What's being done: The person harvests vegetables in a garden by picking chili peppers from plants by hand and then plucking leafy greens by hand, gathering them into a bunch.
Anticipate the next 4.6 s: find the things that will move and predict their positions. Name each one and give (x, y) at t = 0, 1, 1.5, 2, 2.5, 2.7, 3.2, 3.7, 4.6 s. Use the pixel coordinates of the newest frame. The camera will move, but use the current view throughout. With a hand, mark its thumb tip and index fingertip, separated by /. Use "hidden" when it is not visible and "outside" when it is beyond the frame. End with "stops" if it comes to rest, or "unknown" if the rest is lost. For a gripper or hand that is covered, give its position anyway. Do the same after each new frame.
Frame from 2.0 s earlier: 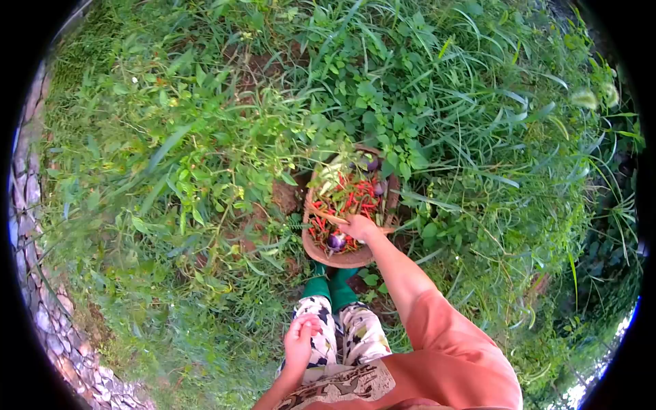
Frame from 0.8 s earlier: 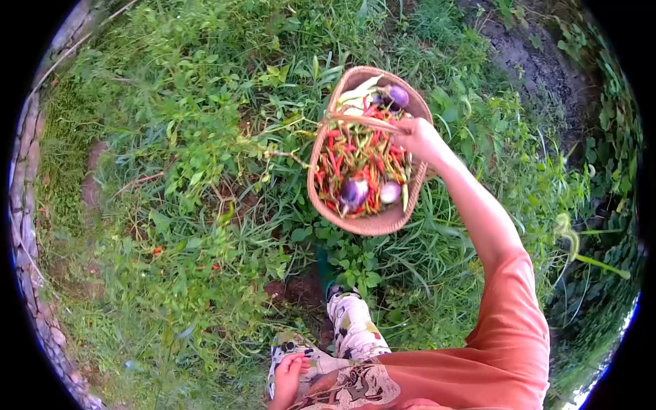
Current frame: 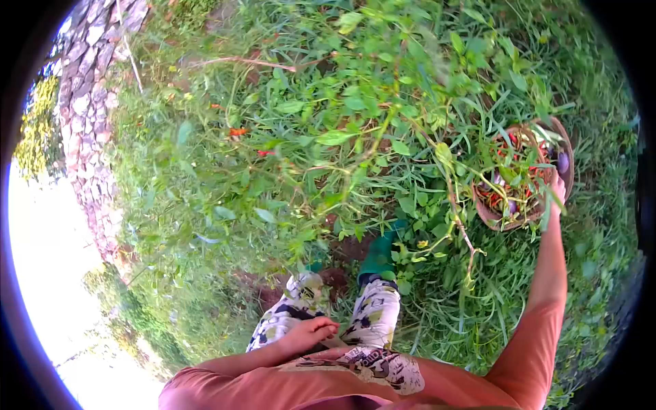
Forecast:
leafy chili branch with orange peppers: hidden hidden hidden hidden hidden hidden (186, 27) (184, 160) (212, 166)
handful of chili peppers: hidden hidden hidden hidden hidden hidden hidden (221, 152) (235, 260)
left hand: (330, 328)/(334, 328) (202, 144)/(212, 137) (203, 139)/(210, 132) (175, 141)/(226, 99) (155, 29)/(167, 38) (220, 49)/(229, 67) (174, 53)/(186, 51) (158, 174)/(173, 153) (215, 175)/(219, 163)
right hand: (539, 180)/(549, 166) (240, 126)/(238, 128) (213, 133)/(214, 128) (296, 100)/(299, 104) (412, 262)/(410, 261) (428, 297)/(419, 296) (389, 290)/(382, 277) (207, 173)/(184, 126) (221, 275)/(240, 261)

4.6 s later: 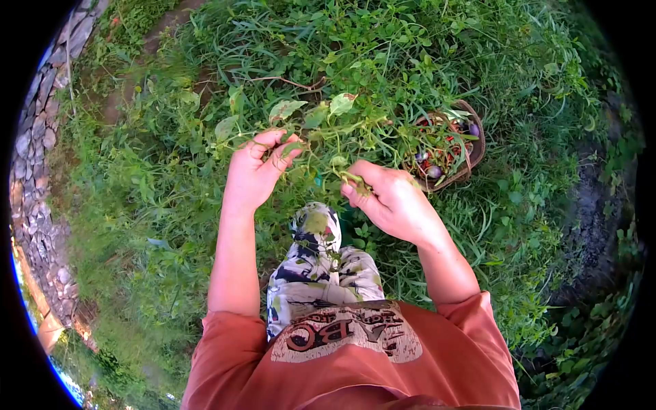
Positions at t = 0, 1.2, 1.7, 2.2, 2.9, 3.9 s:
leafy chili branch with orange peppers: (313, 138) (172, 186) hidden hidden hidden hidden
handful of chili peppers: (354, 180) (293, 128) hidden hidden hidden hidden
left hand: (295, 150)/(294, 143) (172, 190)/(180, 186) (218, 88)/(215, 82) (192, 108)/(193, 113) (197, 162)/(196, 162) (249, 183)/(248, 174)
right hand: (347, 192)/(350, 184) (285, 129)/(284, 126) (389, 181)/(388, 175) (383, 201)/(379, 197) (189, 167)/(183, 166) (262, 159)/(262, 157)

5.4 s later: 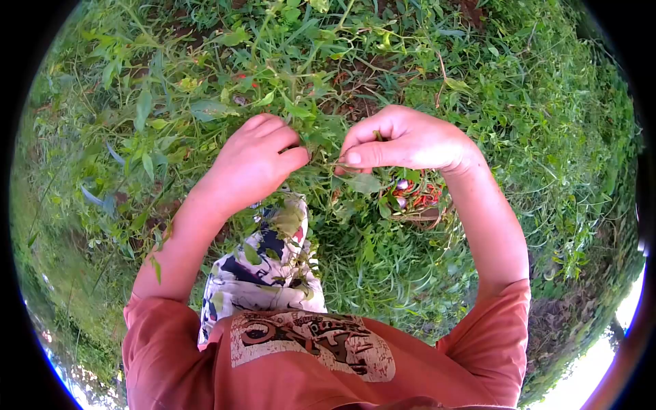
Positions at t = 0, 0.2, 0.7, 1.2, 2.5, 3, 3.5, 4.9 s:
handful of chili peppers: (377, 136) (375, 151) (367, 156) (399, 291) hidden (335, 399) hidden hidden
left hand: (287, 165)/(295, 158) (285, 160)/(296, 153) (284, 157)/(299, 147) (251, 94)/(239, 54) (441, 381)/(446, 374) (423, 385)/(426, 378) (411, 409)/(414, 402) unknown
right hand: (349, 162)/(344, 166) (360, 174)/(359, 174) (363, 160)/(367, 157) (410, 273)/(395, 266) (374, 396)/(375, 395) (335, 403)/(338, 400) (318, 400)/(320, 395) (441, 398)/(444, 387)

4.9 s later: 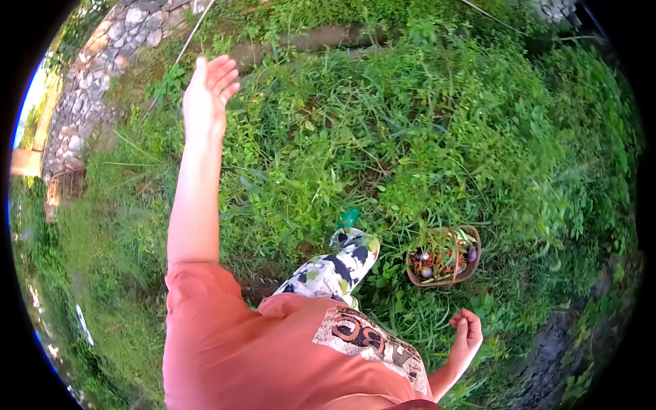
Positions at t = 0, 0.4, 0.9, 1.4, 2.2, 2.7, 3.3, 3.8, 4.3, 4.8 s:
small yellow-orange chili pepper: hidden hidden hidden hidden hidden hidden (257, 129) (267, 134) (332, 81) (386, 80)
left hand: (202, 60)/(225, 59) (262, 78)/(266, 82) (261, 111)/(262, 114) (242, 102)/(245, 101) (246, 110)/(250, 108) (244, 113)/(245, 114) (255, 119)/(259, 120) (269, 120)/(271, 123) (333, 74)/(336, 71) (380, 73)/(379, 66)
right hand: (463, 318)/(463, 311) (423, 208)/(419, 206) (405, 176)/(401, 176) (398, 174)/(395, 175) (396, 182)/(392, 181) (400, 191)/(397, 192) (405, 200)/(403, 199) (421, 202)/(419, 201) (446, 248)/(443, 242) (447, 316)/(447, 309)

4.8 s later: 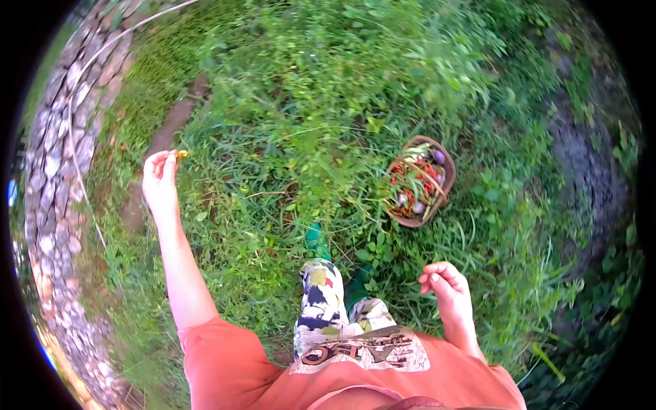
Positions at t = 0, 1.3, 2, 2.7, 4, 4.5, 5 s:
wicker basket of vegetables: (420, 182) (420, 182) (420, 182) (420, 182) (438, 181) (488, 138) (514, 109)
left hand: (170, 158)/(165, 152) (426, 320)/(428, 314) (368, 304)/(371, 302) (374, 287)/(376, 286) (401, 257)/(401, 254) (466, 109)/(461, 115) outside
right hand: (433, 276)/(427, 270) (501, 373)/(491, 372) (483, 341)/(475, 336) (484, 267)/(477, 260) (463, 158)/(462, 160) (506, 125)/(505, 128) (529, 105)/(529, 109)

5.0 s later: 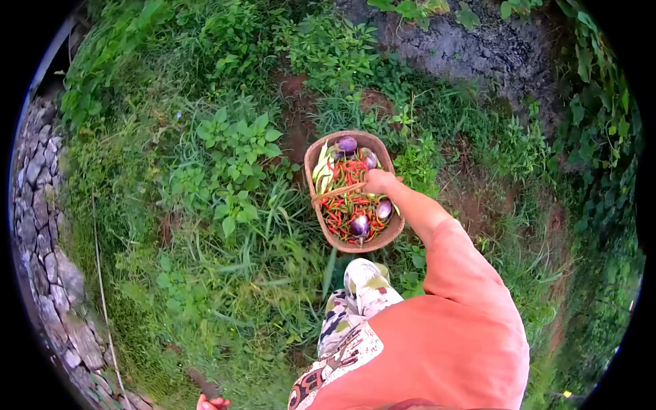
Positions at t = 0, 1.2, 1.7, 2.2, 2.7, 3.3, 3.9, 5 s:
wicker basket of vegetables: (355, 191) (367, 138) (361, 138) (334, 118) (334, 118) hidden hidden hidden
left hand: (204, 402)/(202, 395) (183, 228)/(189, 226) (222, 241)/(230, 240) (156, 231)/(166, 224) (137, 200)/(143, 194) (135, 80)/(141, 80) (115, 98)/(120, 97) (116, 53)/(123, 53)
right hand: (364, 191)/(367, 187) (391, 123)/(388, 123) (381, 131)/(384, 125) (340, 139)/(340, 135) (308, 93)/(309, 94) (261, 31)/(263, 35) (227, 27)/(228, 31) (167, 36)/(166, 40)

